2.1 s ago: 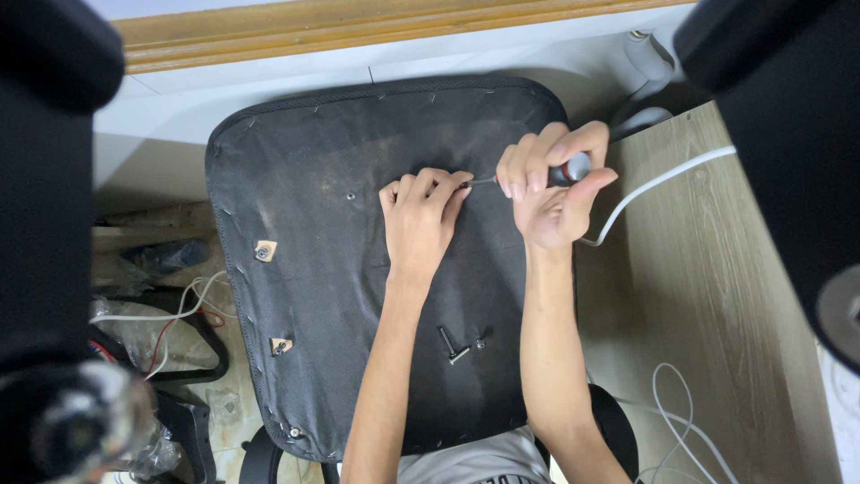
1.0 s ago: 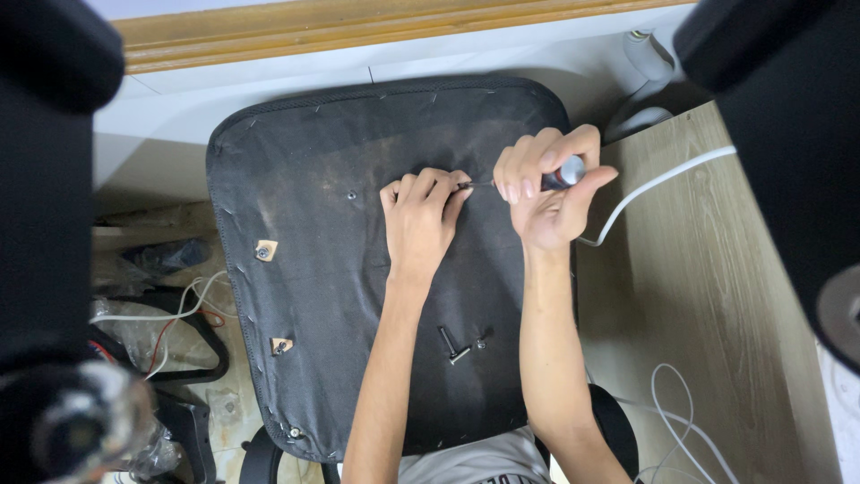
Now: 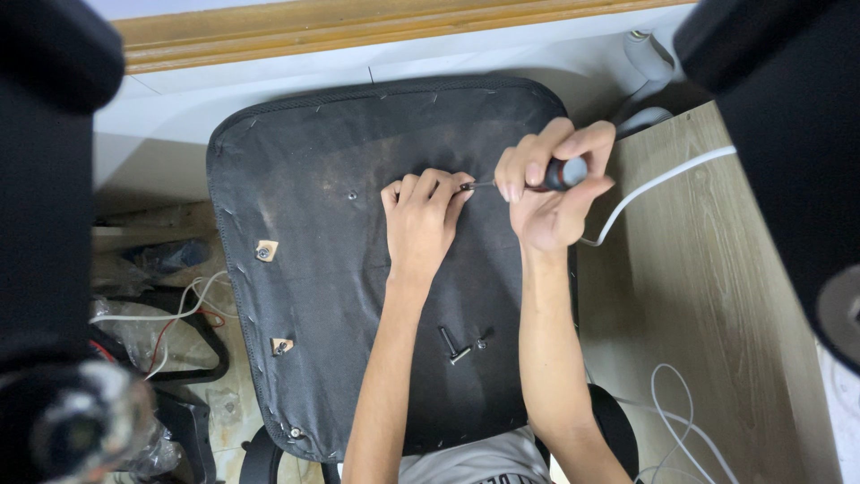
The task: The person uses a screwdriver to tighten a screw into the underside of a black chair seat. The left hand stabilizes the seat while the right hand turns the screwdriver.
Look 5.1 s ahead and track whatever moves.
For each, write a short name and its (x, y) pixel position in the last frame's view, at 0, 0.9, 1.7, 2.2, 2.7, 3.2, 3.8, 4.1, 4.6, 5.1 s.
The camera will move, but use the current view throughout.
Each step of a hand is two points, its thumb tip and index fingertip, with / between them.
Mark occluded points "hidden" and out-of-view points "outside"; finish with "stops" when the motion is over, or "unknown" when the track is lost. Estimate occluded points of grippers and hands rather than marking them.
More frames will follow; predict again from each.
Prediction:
right hand: (611, 190)/(561, 165) (624, 174)/(560, 167) (618, 174)/(558, 159) (605, 184)/(548, 162) (619, 175)/(552, 166) (607, 187)/(550, 165) (621, 184)/(560, 165) (621, 170)/(559, 159) (608, 182)/(556, 159) (608, 172)/(542, 171)

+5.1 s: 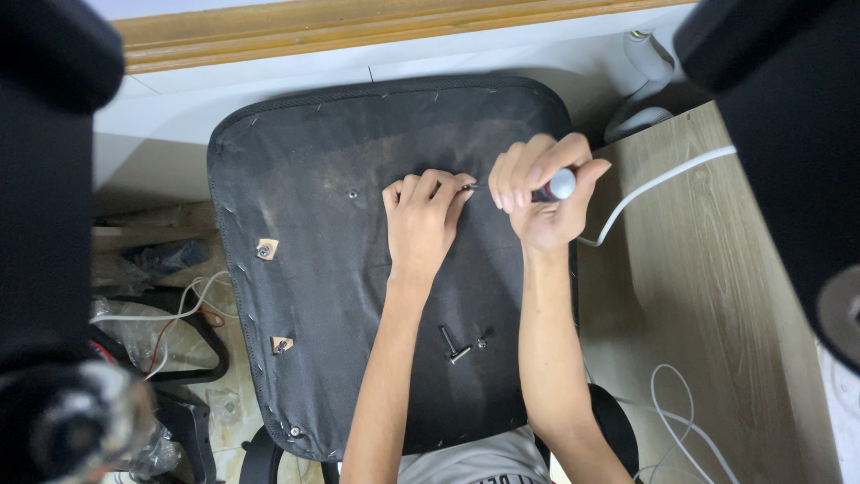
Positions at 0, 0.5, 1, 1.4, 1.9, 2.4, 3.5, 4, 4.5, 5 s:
right hand: (608, 172)/(542, 171) (608, 187)/(550, 166) (606, 185)/(546, 170) (601, 188)/(542, 168) (621, 175)/(552, 173) (603, 200)/(547, 161) (599, 197)/(552, 170) (598, 191)/(541, 171) (609, 184)/(540, 180) (609, 194)/(555, 169)

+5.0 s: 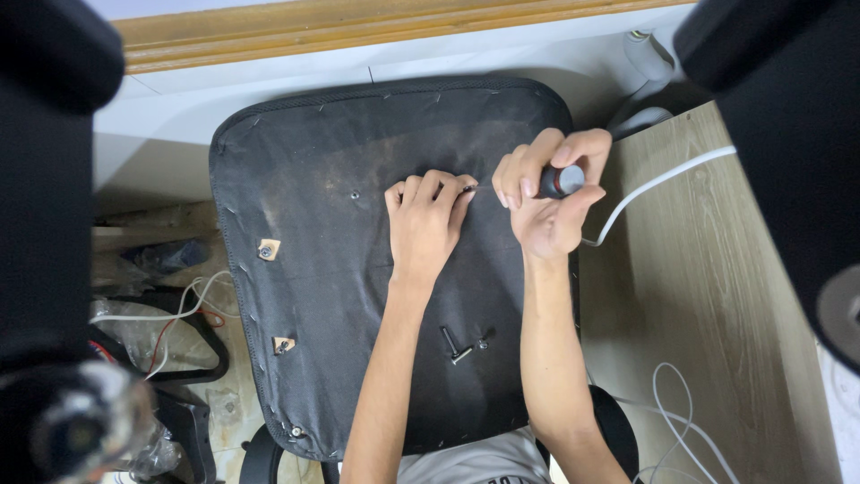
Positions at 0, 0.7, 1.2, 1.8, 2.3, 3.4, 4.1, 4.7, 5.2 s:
black and red screwdriver: (544, 183) (549, 181) (548, 185) (536, 180) (540, 185) (527, 184) (539, 188) (531, 187) (535, 193)
right hand: (610, 195)/(556, 169) (615, 188)/(558, 169) (619, 177)/(554, 171) (548, 227)/(553, 160) (602, 187)/(542, 168) (551, 209)/(543, 160) (603, 181)/(542, 169) (568, 203)/(528, 175) (594, 191)/(534, 177)

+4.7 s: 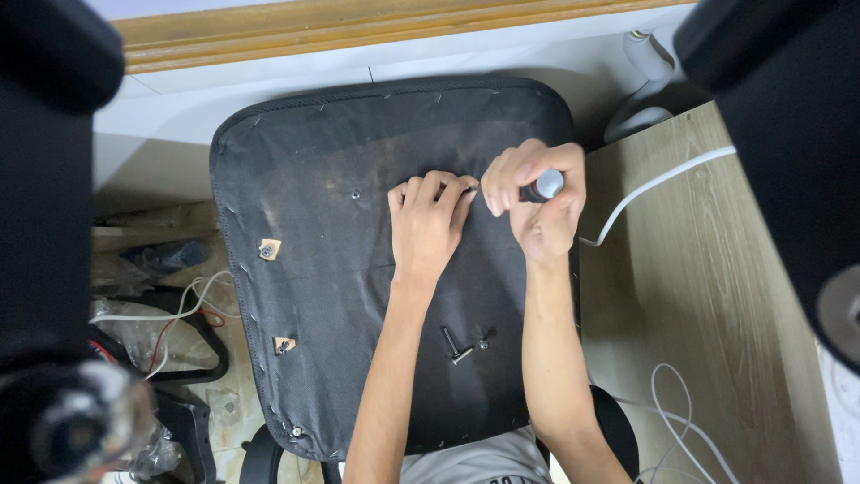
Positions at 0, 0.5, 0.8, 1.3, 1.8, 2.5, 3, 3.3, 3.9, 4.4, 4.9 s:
black and red screwdriver: (531, 187) (535, 194) (539, 184) (545, 178) (543, 184) (534, 184) (549, 185) (545, 188) (573, 184) (577, 169) (575, 166)
left hand: (471, 190)/(470, 181) (470, 191)/(471, 180) (475, 194)/(468, 162) (491, 201)/(469, 145) (491, 202)/(472, 148) (492, 202)/(476, 148) (488, 198)/(477, 151) (481, 196)/(478, 166) (476, 191)/(473, 179) (476, 192)/(486, 169) (477, 187)/(478, 177)
right hand: (568, 203)/(528, 175) (594, 191)/(534, 177) (601, 176)/(542, 165) (607, 188)/(557, 164) (602, 182)/(549, 168) (580, 195)/(541, 167) (583, 202)/(557, 170) (562, 222)/(549, 171) (577, 210)/(606, 157) (622, 181)/(628, 132) (639, 181)/(610, 147)

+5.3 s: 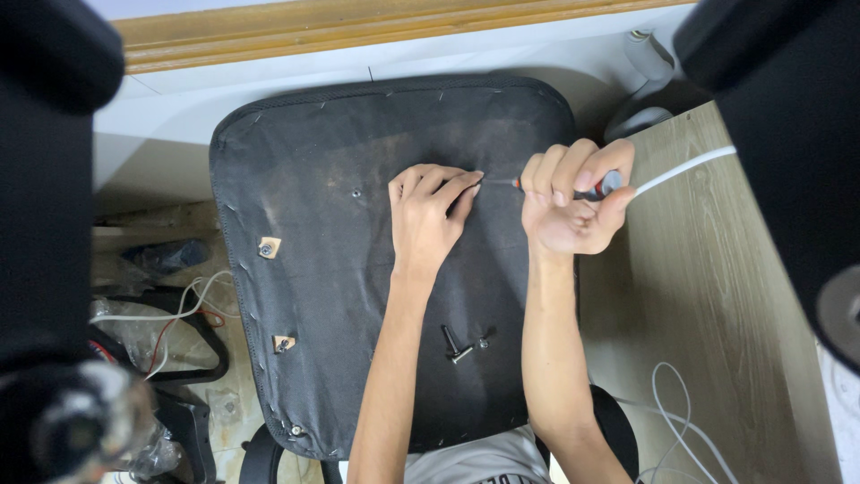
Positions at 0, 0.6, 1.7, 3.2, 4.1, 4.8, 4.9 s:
black and red screwdriver: (570, 187) (567, 196) (554, 205) (569, 168) stops
right hand: (637, 193)/(585, 184) (630, 206)/(581, 209) (605, 217)/(561, 219) (659, 160)/(596, 152) (651, 169)/(596, 147) stops

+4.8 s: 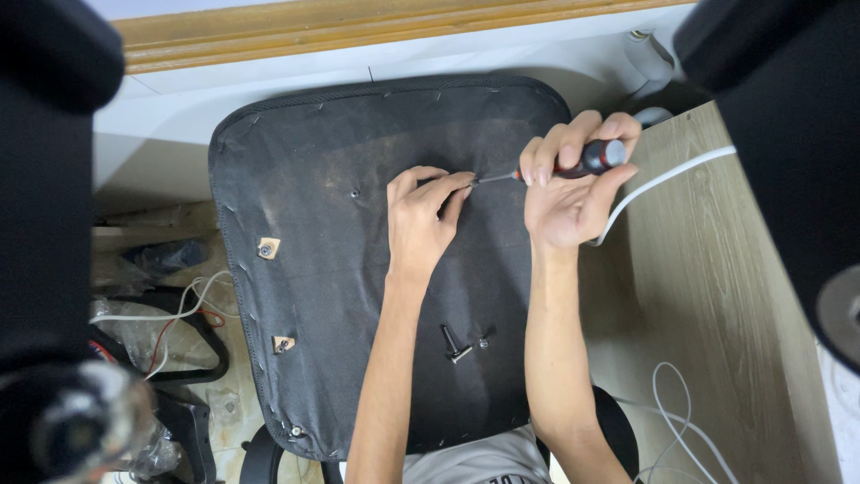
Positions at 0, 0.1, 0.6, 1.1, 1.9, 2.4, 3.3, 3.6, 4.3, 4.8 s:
right hand: (646, 171)/(597, 145) (649, 165)/(596, 146) (652, 173)/(601, 149) (664, 161)/(608, 150) (664, 163)/(608, 146) (661, 165)/(603, 147) (654, 173)/(602, 149) (658, 174)/(604, 152) (665, 163)/(602, 159) (660, 175)/(603, 154)

